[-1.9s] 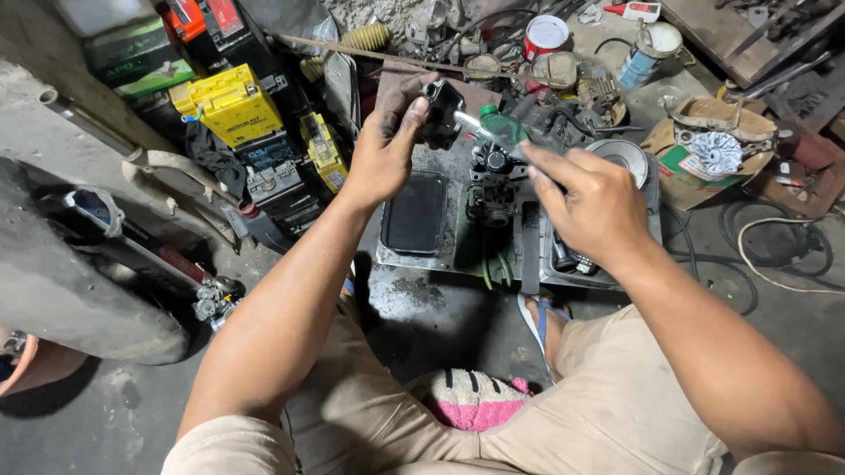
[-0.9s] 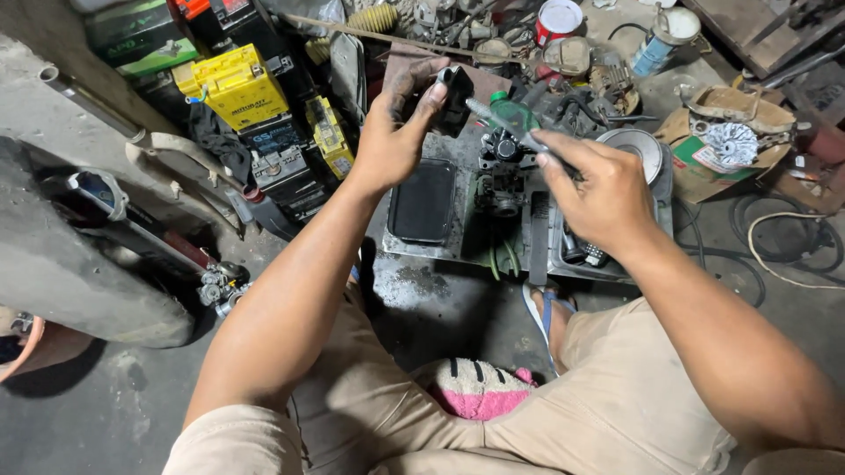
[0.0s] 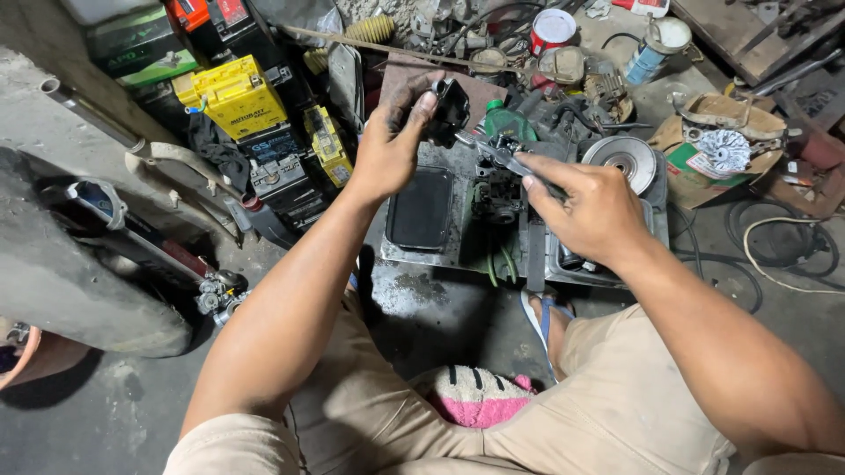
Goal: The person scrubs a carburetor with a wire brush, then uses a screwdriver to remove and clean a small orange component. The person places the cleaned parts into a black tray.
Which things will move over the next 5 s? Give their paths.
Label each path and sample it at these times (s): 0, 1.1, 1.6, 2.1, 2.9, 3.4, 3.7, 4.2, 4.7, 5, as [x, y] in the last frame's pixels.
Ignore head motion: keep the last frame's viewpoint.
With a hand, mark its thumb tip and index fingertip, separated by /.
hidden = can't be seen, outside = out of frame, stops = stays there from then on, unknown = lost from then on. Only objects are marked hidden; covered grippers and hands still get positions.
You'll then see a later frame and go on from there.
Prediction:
silver carburetor float bowl: [446, 111] [458, 126] [450, 129] [449, 134] [447, 133] [464, 131] stops
small scrubbing brush with gray-green handle: [510, 161] [518, 159] [513, 148] [510, 151] [511, 145] [516, 137] [519, 135] [515, 142] [522, 139] [522, 138]
left hand: [431, 101]/[441, 78] [447, 114]/[458, 94] [443, 111]/[453, 101] [448, 114]/[453, 109] [445, 112]/[454, 106] [438, 103]/[452, 100] [441, 106]/[455, 102] [441, 110]/[455, 98] [446, 112]/[459, 99] [448, 109]/[463, 98]
right hand: [536, 189]/[526, 160] [531, 178]/[515, 152] [543, 168]/[525, 150] [539, 173]/[518, 152] [543, 171]/[529, 149] [546, 163]/[530, 139] [546, 162]/[532, 138] [542, 169]/[527, 147] [550, 165]/[534, 141] [547, 166]/[533, 143]

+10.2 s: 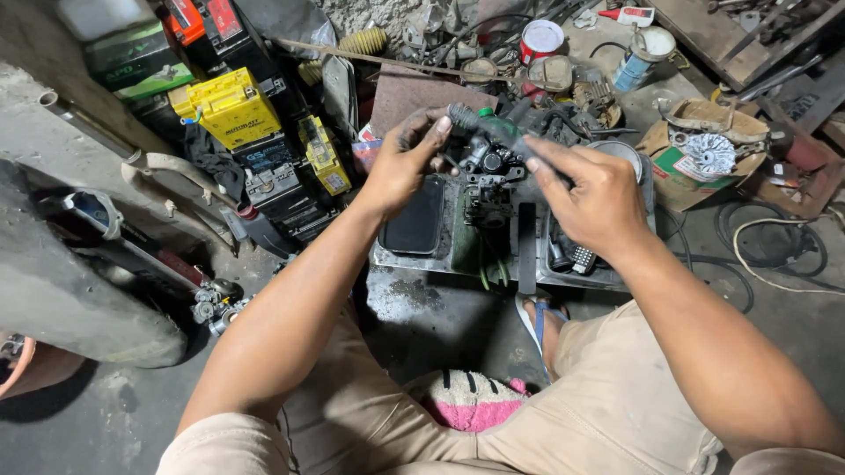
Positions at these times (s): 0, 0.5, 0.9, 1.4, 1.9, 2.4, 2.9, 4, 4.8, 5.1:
silver carburetor float bowl: [465, 141] [465, 126] [454, 115] [440, 113] [438, 108] [446, 116] [456, 119] [447, 133] [440, 139] [431, 148]
small scrubbing brush with gray-green handle: [514, 144] [538, 119] [535, 125] [532, 124] [528, 125] [523, 130] [526, 128] [523, 130] [514, 148] [493, 157]
left hand: [444, 123]/[452, 111] [438, 119]/[448, 107] [435, 117]/[436, 97] [453, 140]/[428, 90] [456, 139]/[430, 78] [451, 154]/[436, 82] [445, 156]/[438, 82] [445, 170]/[436, 99] [438, 176]/[427, 104] [431, 184]/[423, 111]
right hand: [539, 165]/[525, 141] [561, 146]/[551, 123] [559, 148]/[551, 129] [558, 155]/[556, 125] [552, 158]/[551, 131] [549, 161]/[546, 134] [555, 158]/[554, 129] [554, 155]/[543, 140] [539, 173]/[531, 157] [524, 186]/[514, 169]

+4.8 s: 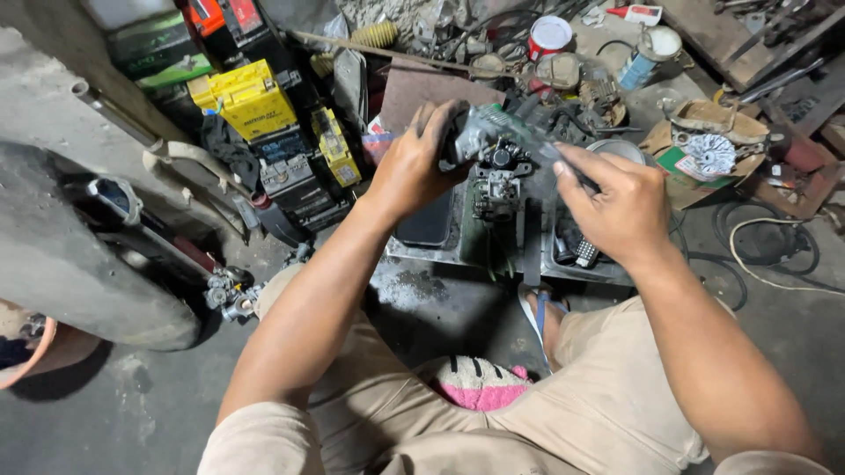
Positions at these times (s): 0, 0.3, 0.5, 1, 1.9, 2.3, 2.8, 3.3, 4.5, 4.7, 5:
silver carburetor float bowl: [466, 136] [458, 144] [450, 148] [443, 123] [430, 125] [435, 132] [434, 141] [431, 133] [410, 105] stops
small scrubbing brush with gray-green handle: [540, 146] [521, 154] [507, 167] [498, 154] [491, 157] [488, 136] [489, 145] [485, 165] [483, 131] [473, 132] [470, 141]
left hand: [462, 170]/[457, 102] [455, 178]/[453, 109] [460, 177]/[456, 108] [444, 153]/[433, 85] [425, 164]/[416, 97] [427, 170]/[422, 103] [435, 179]/[428, 110] [429, 172]/[421, 103] [420, 123]/[400, 87] [424, 126]/[398, 89] [421, 129]/[392, 90]
right hand: [563, 170]/[556, 155] [549, 181]/[540, 166] [532, 190]/[525, 174] [527, 176]/[518, 158] [495, 165]/[489, 151] [508, 159]/[500, 145] [511, 165]/[503, 150] [502, 180]/[491, 163] [505, 152]/[498, 141] [494, 150]/[485, 138] [488, 155]/[479, 145]

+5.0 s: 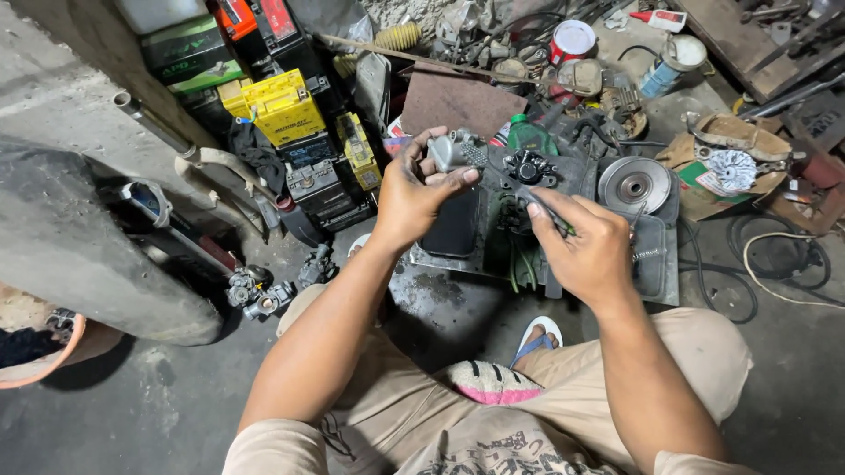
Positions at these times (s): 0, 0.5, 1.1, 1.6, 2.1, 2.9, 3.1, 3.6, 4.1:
small scrubbing brush with gray-green handle: [520, 193] [522, 187] [530, 186] [534, 175] [555, 165] [546, 172] [551, 174] [544, 163] [535, 166]
left hand: [471, 174]/[442, 132] [460, 170]/[452, 136] [463, 171]/[453, 140] [456, 164]/[445, 138] [455, 160]/[443, 127] [447, 158]/[454, 120] [450, 160]/[463, 125] [432, 147]/[455, 136] [441, 147]/[465, 126]
right hand: [536, 206]/[528, 197] [549, 206]/[540, 193] [554, 204]/[550, 192] [558, 195]/[553, 183] [581, 185]/[570, 178] [571, 188]/[562, 180] [579, 193]/[567, 185] [564, 192]/[557, 183] [551, 192]/[548, 180]

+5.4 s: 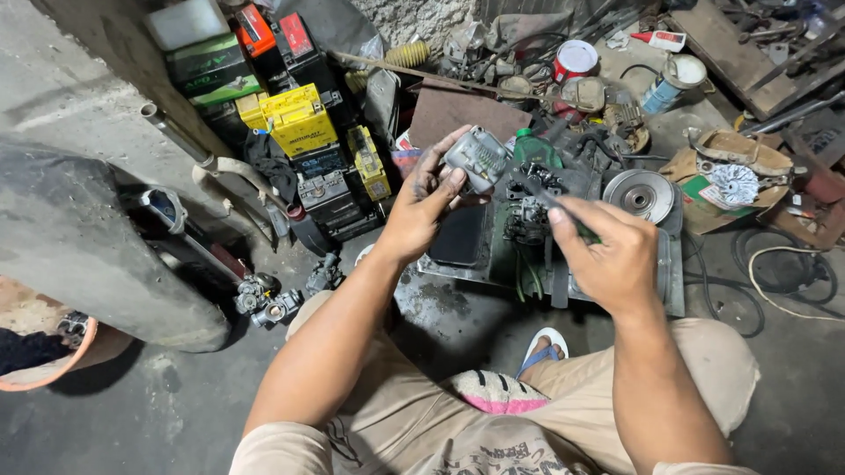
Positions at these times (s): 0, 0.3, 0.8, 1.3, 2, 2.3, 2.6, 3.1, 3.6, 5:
silver carburetor float bowl: [475, 158] [461, 153] [462, 154] [461, 147] [466, 151] [463, 146] [462, 148] [451, 152] [439, 149] [576, 201]
small scrubbing brush with gray-green handle: [537, 193] [530, 194] [540, 175] [536, 189] [551, 175] [531, 210] [533, 203] [524, 217] [483, 234] hidden
left hand: [460, 170]/[464, 128] [463, 175]/[448, 130] [464, 173]/[448, 131] [461, 168]/[450, 120] [472, 176]/[462, 128] [465, 170]/[452, 120] [465, 171]/[453, 123] [443, 156]/[443, 139] [448, 149]/[438, 151] [551, 184]/[572, 198]
right hand: [565, 208]/[559, 202] [554, 216]/[549, 212] [562, 199]/[559, 194] [557, 205]/[554, 201] [571, 196]/[569, 191] [559, 226]/[561, 221] [552, 218]/[555, 215] [532, 230]/[528, 222] [492, 266]/[496, 255] [665, 243]/[671, 235]

